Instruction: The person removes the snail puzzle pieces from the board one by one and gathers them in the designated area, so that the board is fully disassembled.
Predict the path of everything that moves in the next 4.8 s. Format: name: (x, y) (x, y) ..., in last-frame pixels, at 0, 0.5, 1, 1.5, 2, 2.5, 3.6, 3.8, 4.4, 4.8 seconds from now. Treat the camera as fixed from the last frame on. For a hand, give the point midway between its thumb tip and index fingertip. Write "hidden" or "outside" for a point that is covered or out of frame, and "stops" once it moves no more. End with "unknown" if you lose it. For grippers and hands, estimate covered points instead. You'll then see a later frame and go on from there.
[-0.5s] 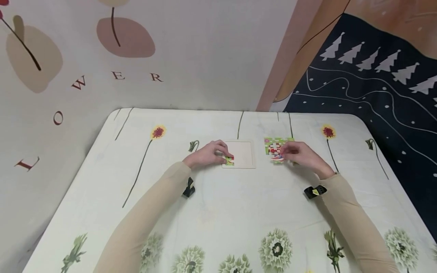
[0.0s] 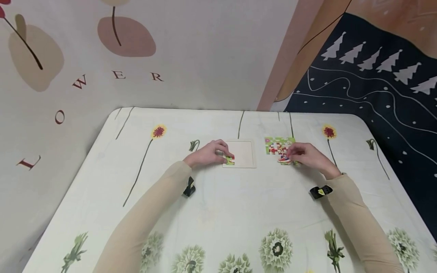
left hand: (224, 160) (224, 160) (224, 159) (224, 160) (223, 159) (219, 150) stops
right hand: (282, 156) (282, 157) (281, 157) (281, 157) (269, 152) (247, 154) (229, 160) stops

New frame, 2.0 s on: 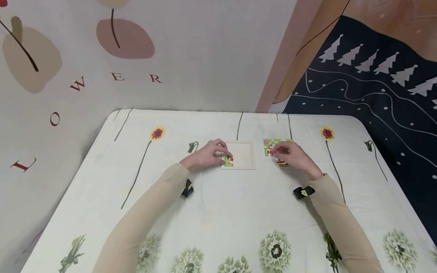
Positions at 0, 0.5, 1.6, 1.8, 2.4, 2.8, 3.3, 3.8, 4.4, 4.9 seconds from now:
green corner puzzle piece: (228, 162) (228, 162) (228, 162) (228, 162) (228, 162) (229, 161) (238, 157) (249, 158) (261, 157) (267, 160)
left hand: (222, 160) (218, 152) stops
right hand: (268, 154) (245, 155) (228, 161) (227, 161) (226, 161) (227, 160) (236, 155) (248, 155) (260, 154) (264, 157)

